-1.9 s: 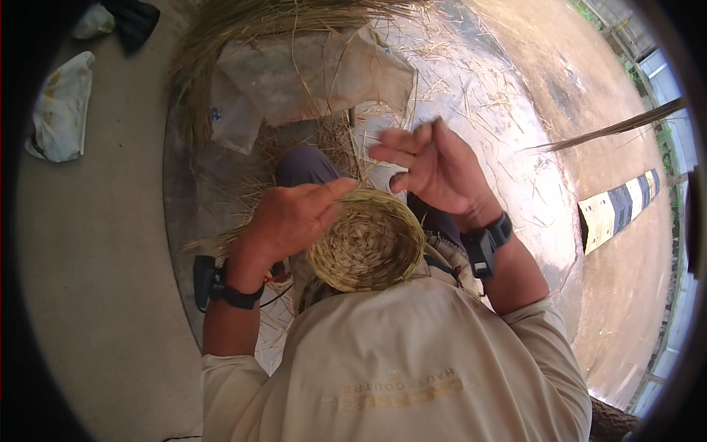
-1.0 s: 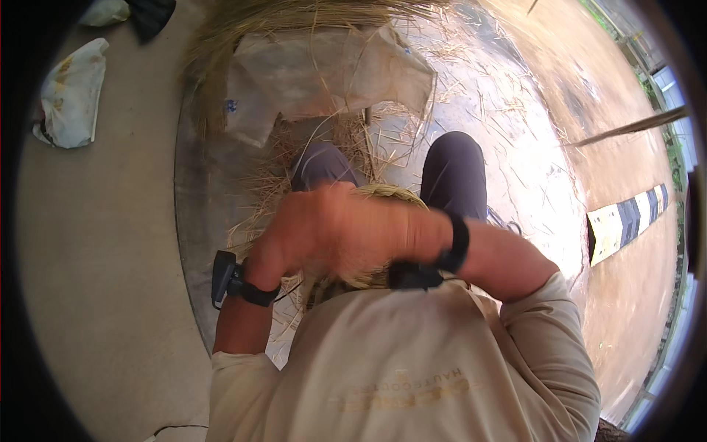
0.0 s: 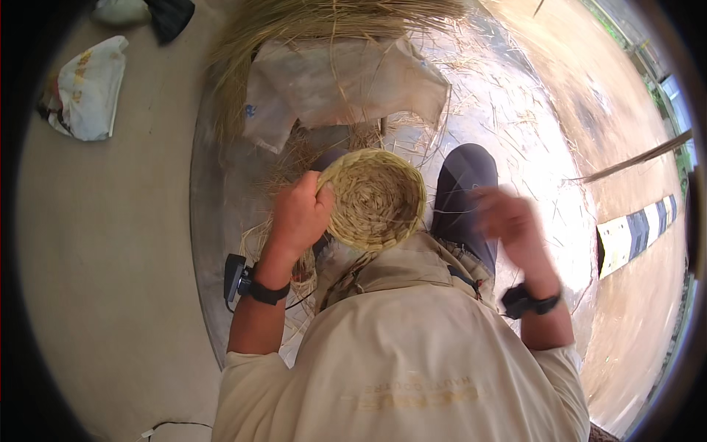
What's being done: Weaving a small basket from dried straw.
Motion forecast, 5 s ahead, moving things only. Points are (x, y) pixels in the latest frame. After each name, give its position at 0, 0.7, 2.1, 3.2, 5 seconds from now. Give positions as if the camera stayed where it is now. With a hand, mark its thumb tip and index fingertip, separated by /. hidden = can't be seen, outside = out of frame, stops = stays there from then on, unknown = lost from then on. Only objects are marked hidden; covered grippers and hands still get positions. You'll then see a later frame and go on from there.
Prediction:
small woven straw basket: (371, 200) (396, 209) (413, 227) (397, 244) (394, 235)
large metal needle with thread: (468, 192) (380, 210) hidden (391, 177) (344, 323)
left hand: (329, 186)/(322, 182) (349, 194)/(342, 186) (378, 210)/(380, 200) (362, 208)/(376, 177) (359, 214)/(357, 196)
right hand: (490, 215)/(479, 208) (394, 231)/(394, 227) (416, 138)/(401, 135) (416, 183)/(397, 192) (355, 309)/(341, 303)

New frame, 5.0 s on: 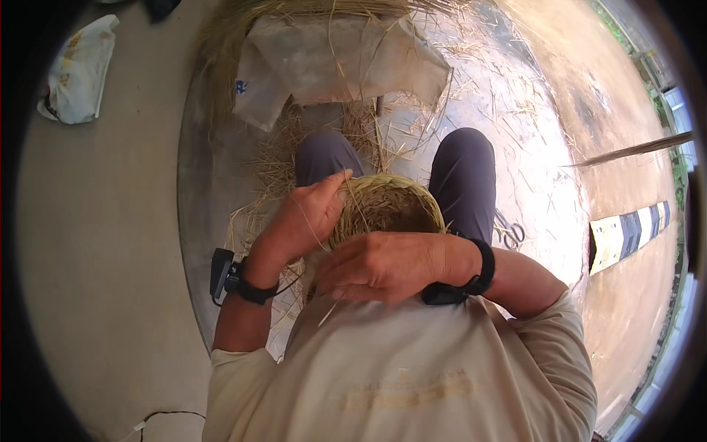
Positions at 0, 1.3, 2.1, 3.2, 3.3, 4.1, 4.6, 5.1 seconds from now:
small woven straw basket: (387, 219) (375, 194) (384, 192) (268, 183) (260, 183) (294, 202) (373, 228) (376, 232)
large metal needle with thread: (329, 314) (361, 196) (349, 178) hidden hidden hidden (436, 190) (426, 192)
left hand: (348, 195)/(347, 176) (327, 172)/(320, 159) (336, 175)/(328, 163) (237, 166)/(228, 155) (228, 167)/(220, 157) (253, 181)/(250, 166) (339, 189)/(359, 158) (344, 195)/(361, 171)
right hand: (342, 299)/(327, 292) (374, 213)/(375, 207) (360, 201)/(364, 213) (614, 154)/(607, 132) (622, 160)/(617, 140) (572, 149)/(565, 126) (435, 195)/(433, 204) (412, 132)/(415, 148)

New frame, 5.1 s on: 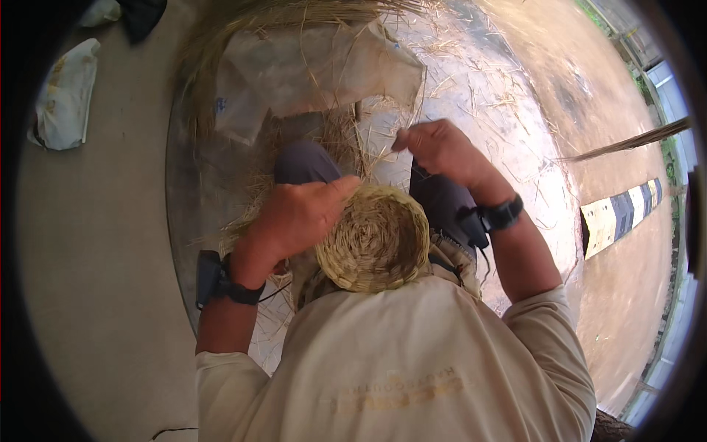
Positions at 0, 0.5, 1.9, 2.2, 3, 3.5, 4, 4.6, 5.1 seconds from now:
small woven straw basket: (371, 238) (375, 239) (314, 181) (339, 187) (367, 199) (381, 210) (373, 220) (356, 216) (243, 218)
large metal needle with thread: (416, 193) (405, 196) hidden (436, 190) (350, 199) (340, 193) (371, 142) (419, 69) (391, 132)
left hand: (337, 204)/(351, 179) (333, 212)/(337, 188) (270, 173)/(263, 176) (291, 174)/(284, 170) (315, 184)/(309, 176) (331, 191)/(323, 180) (341, 196)/(332, 195) (314, 195)/(308, 189) (205, 206)/(200, 193)
right hand: (398, 137)/(402, 152) (404, 212)/(421, 207) (587, 165)/(581, 151) (457, 208)/(449, 194) (366, 221)/(367, 213) (352, 206)/(357, 206) (356, 173)/(370, 172) (456, 99)/(424, 86) (597, 160)/(597, 146)

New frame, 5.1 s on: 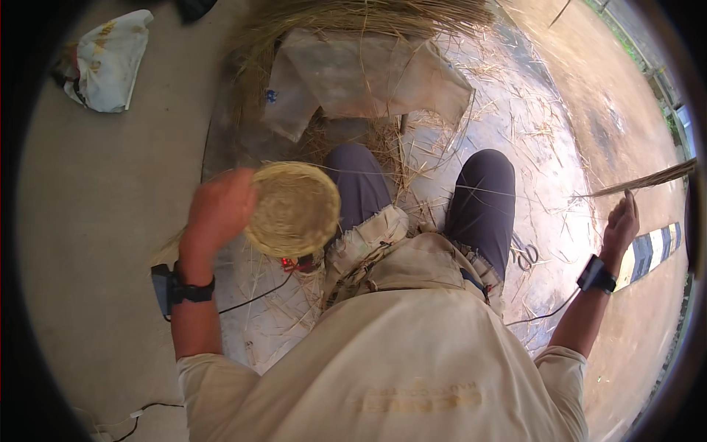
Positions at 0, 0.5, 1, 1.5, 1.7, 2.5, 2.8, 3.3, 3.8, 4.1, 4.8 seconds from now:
small woven straw basket: (291, 209) (400, 244) (404, 243) (407, 248) (413, 248) (415, 230) (384, 206) (380, 198) (384, 204) (386, 206) (392, 207)
large metal needle with thread: (451, 146) (423, 188) (480, 101) (448, 208) (462, 190) hidden hidden (405, 206) (371, 201) (371, 202) (366, 192)
left hand: (253, 190)/(250, 177) (366, 207)/(376, 171) (378, 207)/(394, 181) (366, 210)/(374, 193) (377, 208)/(383, 192) (385, 204)/(382, 191) (348, 178)/(336, 181) (340, 174)/(332, 170) (343, 180)/(335, 174) (343, 181)/(338, 171) (352, 184)/(347, 172)
right hand: (626, 196)/(627, 183) (438, 201)/(422, 207) (481, 106)/(459, 115) (445, 222)/(463, 224) (468, 203)/(471, 215) (401, 290)/(393, 279) (583, 188)/(574, 177) (433, 234)/(430, 221) (384, 223)/(387, 216) (383, 222)/(389, 219) (378, 215)/(385, 216)

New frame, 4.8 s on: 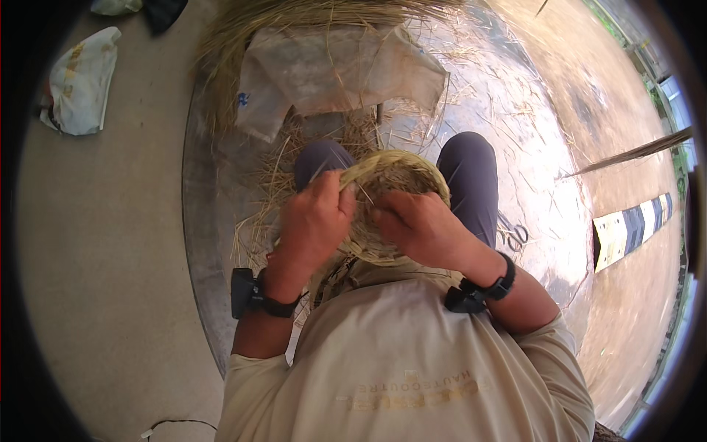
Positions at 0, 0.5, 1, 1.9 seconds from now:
small woven straw basket: (392, 207) (410, 226) (402, 224) (403, 239)
large metal needle with thread: (365, 193) (353, 170) (372, 166) (404, 159)
left hand: (348, 186)/(341, 174) (377, 206)/(378, 191) (365, 194)/(362, 184) (373, 202)/(390, 154)
right hand: (380, 216)/(386, 217) (397, 168)/(408, 168) (495, 116)/(466, 108) (416, 169)/(394, 162)

